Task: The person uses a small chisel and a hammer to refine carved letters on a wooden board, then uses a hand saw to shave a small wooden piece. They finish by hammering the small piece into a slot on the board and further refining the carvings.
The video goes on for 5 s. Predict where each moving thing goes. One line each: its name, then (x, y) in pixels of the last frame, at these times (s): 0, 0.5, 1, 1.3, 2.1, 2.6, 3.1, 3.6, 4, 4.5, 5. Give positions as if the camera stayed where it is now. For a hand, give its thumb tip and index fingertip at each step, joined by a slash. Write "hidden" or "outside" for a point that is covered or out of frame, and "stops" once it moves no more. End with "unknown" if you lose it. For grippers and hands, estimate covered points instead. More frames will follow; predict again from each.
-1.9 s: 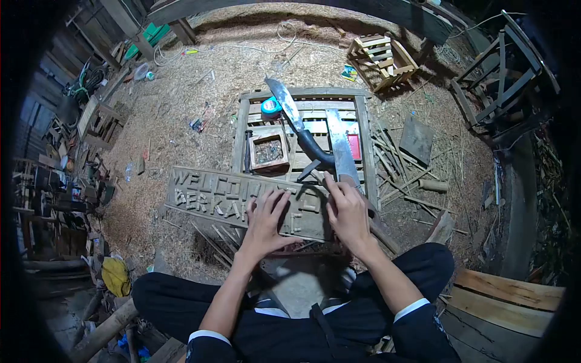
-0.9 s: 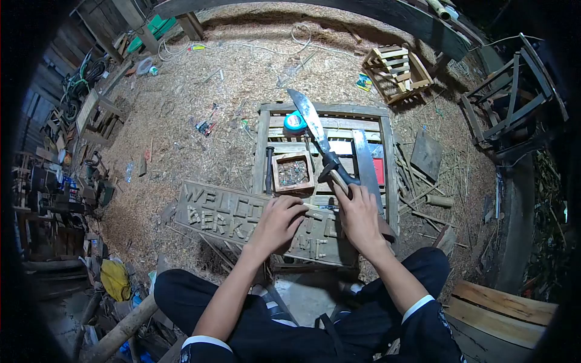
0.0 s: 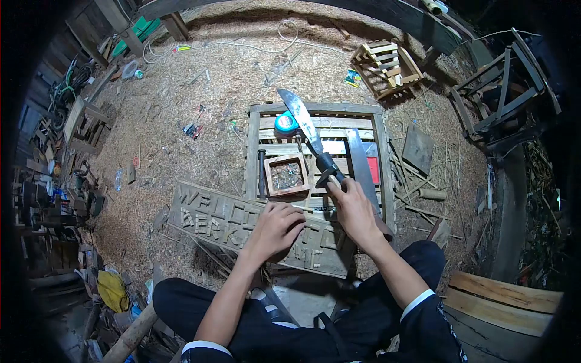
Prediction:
wooden sign board with raised letters: (260, 227) (262, 228) (258, 228) (258, 228) (256, 228) (259, 229) (262, 228) (261, 227) (266, 227) (267, 229) (263, 240)
hammer with wooden handle: (356, 214) (354, 215) (343, 235) (346, 238) (350, 240) (358, 228) (360, 219) (362, 216) (361, 221) (363, 219) (366, 215)
left hand: (301, 226)/(302, 218) (307, 256)/(308, 219) (305, 262)/(307, 210) (303, 263)/(300, 208) (305, 262)/(300, 207) (304, 223)/(304, 206) (303, 217)/(304, 209) (305, 214)/(303, 207) (319, 219)/(315, 201) (304, 265)/(326, 211) (289, 279)/(316, 230)
right hand: (344, 201)/(332, 181) (344, 203)/(331, 175) (334, 231)/(332, 197) (333, 233)/(330, 207) (336, 239)/(328, 212) (344, 221)/(338, 195) (342, 213)/(334, 188) (339, 206)/(335, 185) (337, 208)/(332, 189) (349, 213)/(339, 185) (351, 206)/(344, 186)

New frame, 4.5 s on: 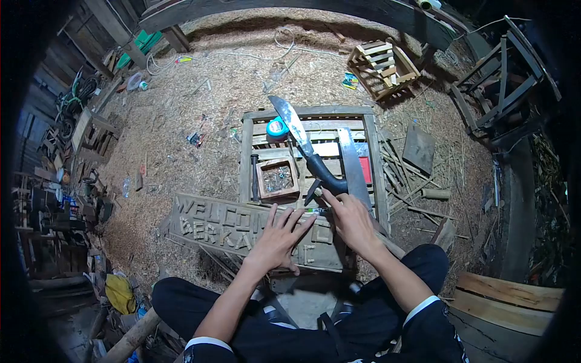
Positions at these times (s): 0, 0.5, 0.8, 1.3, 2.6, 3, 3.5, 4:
thin bamboo stick: hidden (278, 209) (275, 209) (305, 206) (340, 254) (338, 254) stops
left hand: (295, 266)/(314, 213) (280, 279)/(304, 230) (279, 278)/(300, 230) (288, 271)/(292, 220) (296, 269)/(293, 216) (297, 268)/(293, 222) (300, 255)/(300, 248) (300, 254)/(298, 248)
right hand: (338, 214)/(326, 186) (340, 207)/(331, 187) (304, 211)/(306, 207) (317, 212)/(319, 207) (315, 257)/(309, 249) (314, 255)/(309, 250) (314, 254)/(313, 247) (313, 255)/(314, 248)

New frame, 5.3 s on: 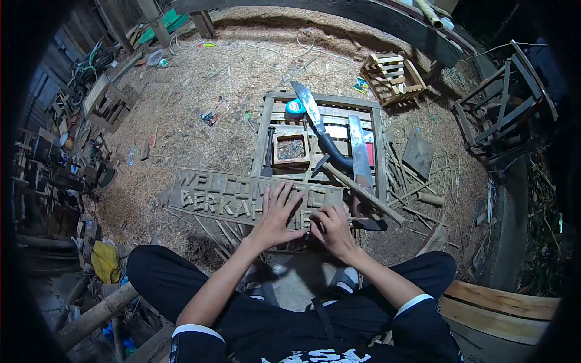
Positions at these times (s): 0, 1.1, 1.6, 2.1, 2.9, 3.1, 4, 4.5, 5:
wooden sign board with raised letters: (258, 200) (258, 200) (258, 200) (258, 200) (258, 200) (258, 200) (258, 200) (260, 202) (253, 185)
hammer with wooden handle: (360, 191) (360, 191) (360, 191) (360, 191) (360, 191) (360, 190) (314, 172) stops
thin bamboo stick: (340, 218) (353, 208) (340, 208) (333, 223) (315, 206) (309, 203) (306, 202) (293, 197) (291, 194)
left hand: (304, 228)/(303, 189) (323, 233)/(326, 181) (338, 199)/(337, 189) (333, 192)/(335, 187) (333, 198)/(332, 196) (325, 196)/(324, 195) (323, 194)/(321, 193) (308, 192)/(304, 188) (304, 187)/(299, 185)
right hand: (314, 223)/(315, 214) (339, 205)/(339, 200) (339, 193)/(339, 187) (338, 193)/(337, 188) (362, 195)/(368, 178) (365, 198)/(368, 183) (337, 200)/(348, 176) (321, 234)/(320, 179) (300, 226)/(312, 177)

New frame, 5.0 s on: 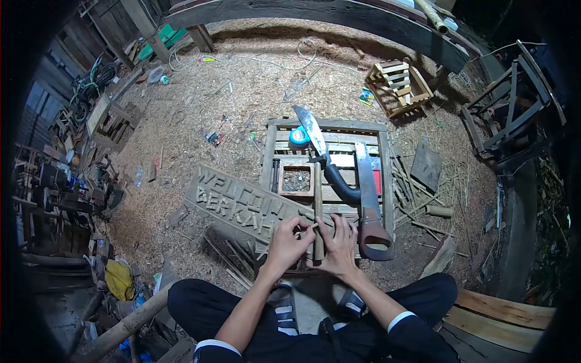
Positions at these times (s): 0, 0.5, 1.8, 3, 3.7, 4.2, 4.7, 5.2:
wooden sign board with raised letters: (261, 214) (260, 212) (276, 221) stops
hand saw with brown handle: (369, 198) (369, 198) (400, 236) (400, 253) (399, 253) (399, 258) stops
thin bamboo stick: (298, 233) (304, 239) (375, 259) (378, 242) stops
left hand: (310, 226)/(306, 224) (316, 236)/(312, 233) (385, 248)/(380, 242) (395, 241)/(392, 238) stops
right hand: (308, 259)/(318, 215) (318, 270)/(323, 219) (399, 273)/(413, 264) (393, 284)/(406, 269) (393, 281)/(401, 270) (394, 286)/(403, 275) stops

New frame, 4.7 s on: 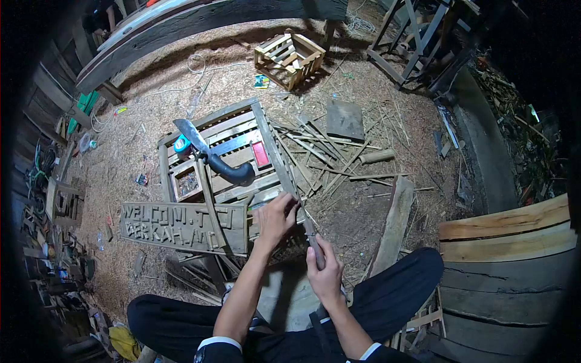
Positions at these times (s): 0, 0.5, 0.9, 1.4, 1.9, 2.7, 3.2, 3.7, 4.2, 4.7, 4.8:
hand saw with brown handle: (305, 218) (307, 222) (305, 217) (306, 216) (310, 228) (308, 224) (307, 215) (309, 223) (315, 233) (317, 219) (316, 215)
right hand: (310, 248)/(318, 232) (313, 251)/(320, 237) (312, 249)/(320, 235) (314, 247)/(320, 233) (318, 260)/(324, 247) (315, 253)/(322, 240) (314, 252)/(321, 238) (316, 255)/(323, 242) (320, 265)/(326, 252) (323, 252)/(331, 238) (322, 246)/(327, 233)

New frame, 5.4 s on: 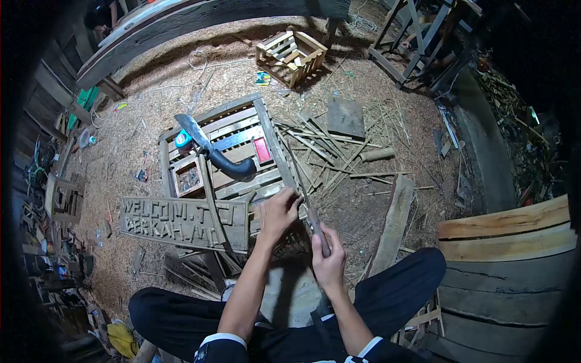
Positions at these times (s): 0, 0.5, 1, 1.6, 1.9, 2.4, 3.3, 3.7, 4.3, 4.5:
hand saw with brown handle: (308, 203) (312, 206) (313, 224) (309, 201) (307, 198) (306, 198) (303, 192) (321, 233) (307, 192) (306, 189)
right hand: (316, 234)/(321, 222) (319, 237)/(326, 223) (320, 252)/(326, 240) (315, 230)/(322, 218) (314, 227)/(319, 215) (313, 229)/(319, 218) (311, 221)/(317, 209) (333, 266)/(339, 253) (316, 222)/(321, 210) (313, 219)/(318, 208)

